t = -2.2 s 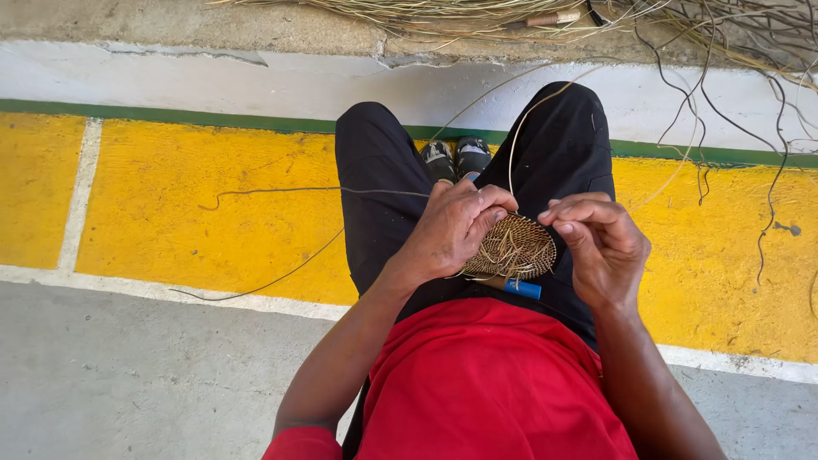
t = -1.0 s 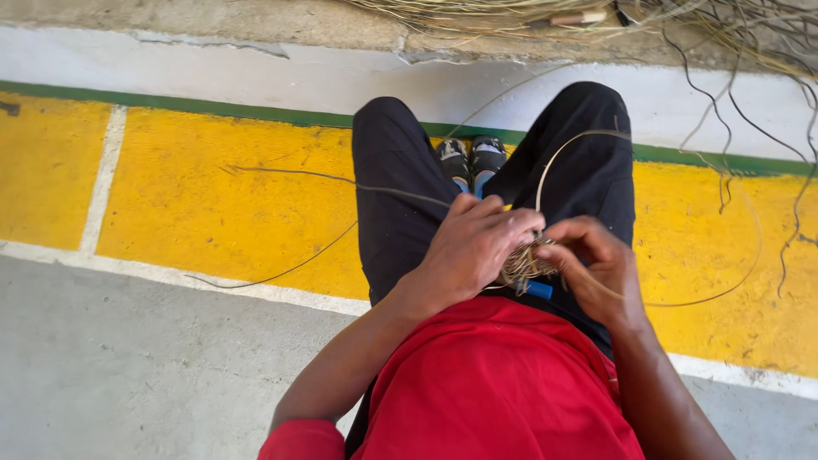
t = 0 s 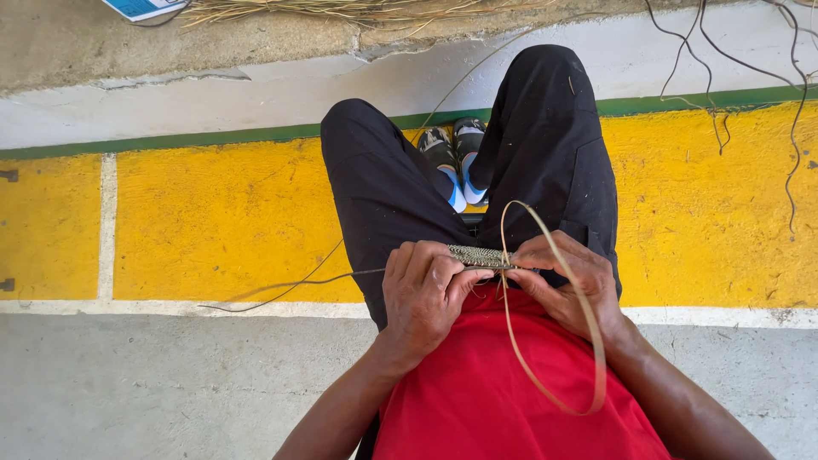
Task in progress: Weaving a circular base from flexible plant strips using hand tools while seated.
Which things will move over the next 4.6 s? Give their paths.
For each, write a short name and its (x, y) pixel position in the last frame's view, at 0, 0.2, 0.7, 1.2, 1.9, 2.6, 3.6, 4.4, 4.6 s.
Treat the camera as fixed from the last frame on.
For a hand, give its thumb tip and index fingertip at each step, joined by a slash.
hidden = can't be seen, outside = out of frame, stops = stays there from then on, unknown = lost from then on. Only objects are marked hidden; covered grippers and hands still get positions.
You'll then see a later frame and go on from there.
round woven base: (476, 258) (470, 255) (498, 263) (491, 237) (503, 235) (498, 235) (497, 230) (483, 204) (489, 203)
long pale plant strip: (588, 411) (571, 411) (608, 423) (586, 166) (537, 146) (543, 194) (504, 117) (417, 94) (437, 56)
awl with blue and wood handle: (494, 281) (494, 281) (494, 281) (494, 281) (494, 281) (494, 281) (494, 281) (506, 281) (538, 247)
left hand: (490, 275)/(458, 271) (489, 274)/(456, 273) (487, 246)/(486, 240) (494, 195)/(494, 195) (501, 201)/(504, 201) (496, 201)/(513, 199) (485, 196)/(507, 194) (469, 188)/(459, 176) (477, 192)/(465, 183)
right hand: (509, 279)/(518, 264) (513, 267)/(519, 258) (512, 242)/(503, 239) (538, 154)/(529, 159) (522, 153)/(532, 182) (509, 163)/(508, 170) (503, 18)/(494, 39) (507, 288)/(511, 262) (532, 257)/(526, 214)

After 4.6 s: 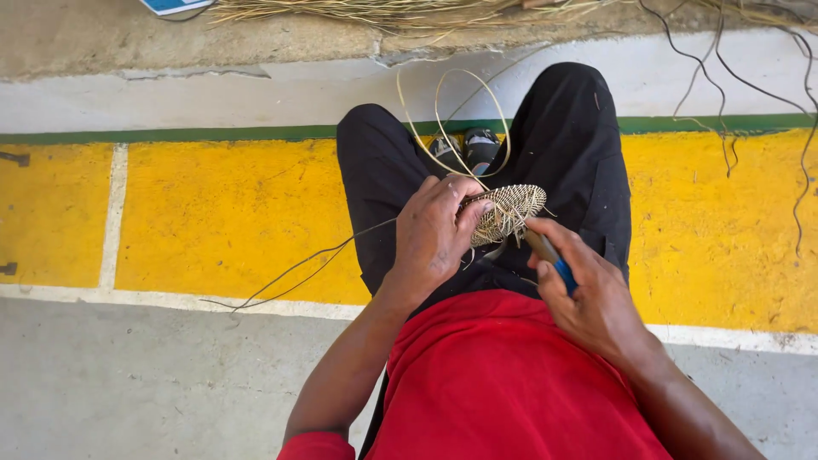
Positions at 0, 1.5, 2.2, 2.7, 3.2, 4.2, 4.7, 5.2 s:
round woven base: (501, 213) (518, 220) (518, 250) (517, 245) (496, 244) (499, 249) (494, 250) (506, 253)
long pale plant strip: (460, 72) (557, 133) (566, 130) (538, 182) (693, 174) (530, 96) (565, 67) (605, 67)
awl with blue and wood handle: (550, 257) (555, 266) (550, 295) stops
left hand: (491, 203)/(479, 193) (508, 230)/(501, 218) (518, 222)/(515, 221) (517, 213)/(517, 210) (510, 196)/(513, 194) (515, 199)/(512, 201) (506, 210)/(508, 207) (515, 216)/(520, 212)
right hand: (541, 269)/(536, 227) (553, 253)/(520, 229) (524, 194)/(510, 200) (553, 153)/(544, 154) outside/(785, 211) (563, 230)/(565, 221) (525, 230)/(530, 225) (529, 233)/(537, 227)

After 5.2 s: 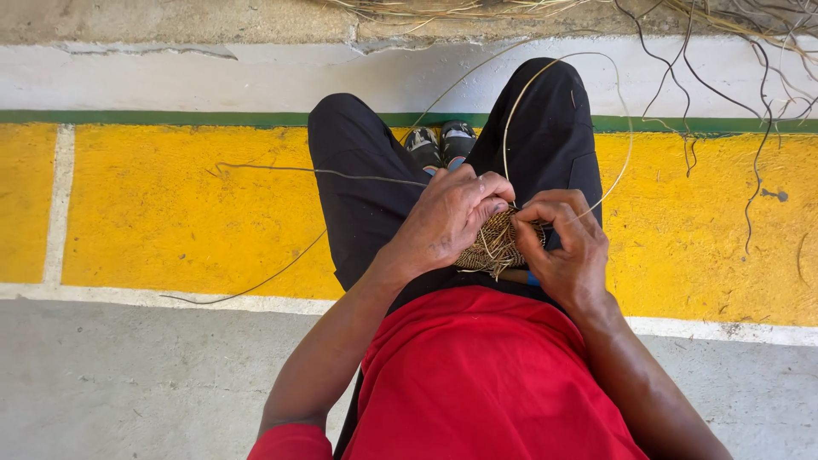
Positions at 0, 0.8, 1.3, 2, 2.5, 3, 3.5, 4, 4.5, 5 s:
round woven base: (493, 240) (507, 251) (512, 249) (511, 241) (510, 245) (510, 246) (514, 249) (504, 235) (496, 236) (494, 233)
long pale plant strip: (598, 54) (592, 85) (565, 164) (492, 390) (540, 299) (552, 143) (538, 112) (572, 105) (500, 144) (576, 76)
left hand: (504, 203)/(508, 199) (502, 222)/(506, 216) (507, 222)/(514, 217) (507, 219)/(523, 217) (512, 217)/(525, 213) (513, 210)/(525, 207) (519, 216)/(531, 218) (510, 183)/(512, 186) (501, 177)/(508, 184) (494, 192)/(499, 184)
right hand: (516, 221)/(525, 215) (528, 219)/(527, 203) (546, 186)/(546, 214) (521, 198)/(514, 193) (530, 188)/(516, 188) (541, 155)/(525, 162) (527, 11)/(521, 32) (717, 119)/(687, 101) (591, 228)/(566, 232) (526, 206)/(531, 199)

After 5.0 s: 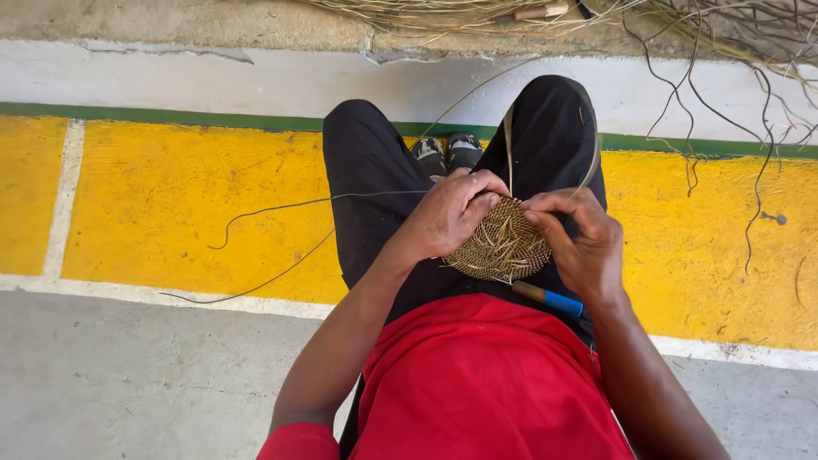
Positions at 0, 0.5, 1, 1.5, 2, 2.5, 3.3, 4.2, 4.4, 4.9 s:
round woven base: (497, 240) (496, 243) (494, 249) (509, 262) (508, 265) (505, 265) (506, 255) (493, 245) (511, 261) (499, 249)
long pale plant strip: (582, 92) (581, 74) (572, 84) (568, 128) (553, 186) (537, 182) (534, 145) (498, 159) (510, 156) (520, 142)
left hand: (499, 200)/(504, 192) (500, 203)/(495, 199) (503, 206)/(501, 207) (503, 237)/(501, 238) (507, 239)/(506, 237) (509, 229)/(511, 225) (512, 227)/(526, 224) (495, 204)/(511, 199) (512, 222)/(524, 224) (502, 197)/(502, 193)
right hand: (530, 214)/(535, 207) (529, 211)/(534, 208) (516, 221)/(524, 213) (522, 217)/(512, 219) (563, 105)/(564, 107) (523, 190)/(538, 210) (543, 75)/(545, 110) (497, 52)/(493, 60) (514, 25)/(506, 41) unknown

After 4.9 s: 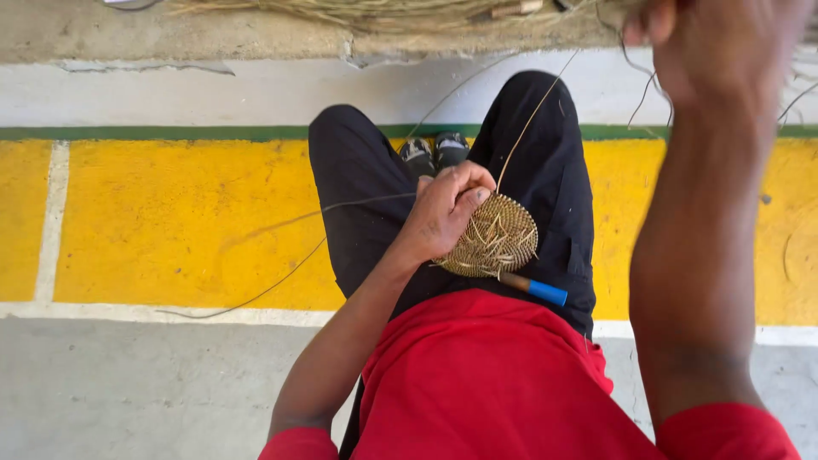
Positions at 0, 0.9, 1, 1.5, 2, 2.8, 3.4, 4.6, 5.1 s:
round woven base: (488, 236) (486, 229) (487, 230) (485, 231) (485, 231) (469, 261) (497, 260) (473, 263) (470, 268)
long pale plant strip: (503, 130) (533, 83) (522, 83) (556, 60) (546, 79) (537, 373) (575, 338) (526, 142) (519, 162)
left hand: (488, 185)/(488, 180) (478, 168)/(487, 177) (474, 174)/(481, 179) (477, 189)/(482, 187) (480, 192)/(485, 188) (475, 286)/(443, 267) (482, 269)/(478, 251) (448, 264)/(423, 256) (472, 293)/(428, 283)

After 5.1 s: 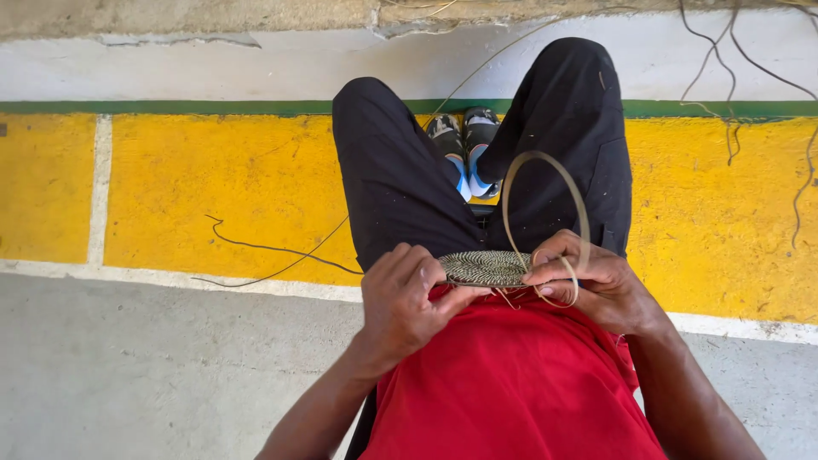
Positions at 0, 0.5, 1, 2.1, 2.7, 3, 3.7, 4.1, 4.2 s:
round woven base: (484, 268) (479, 266) (506, 256) (509, 235) (513, 238) (510, 233) (511, 237) (514, 243) (511, 232)
long pale plant strip: (543, 156) (500, 152) (554, 116) (550, 86) (534, 102) (568, 113) (594, 291) (591, 22) (602, 31)
left hand: (484, 295)/(438, 283) (493, 275)/(445, 276) (499, 235)/(495, 217) (513, 197)/(515, 199) (523, 200)/(525, 200) (517, 202)/(538, 197) stops
right hand: (544, 294)/(528, 280) (533, 283)/(523, 269) (530, 246)/(532, 221) (542, 216)/(542, 217) (544, 163)/(570, 185) (551, 184)/(554, 187) (545, 164)/(536, 156) (560, 25)/(552, 52) (560, 18)/(550, 47)

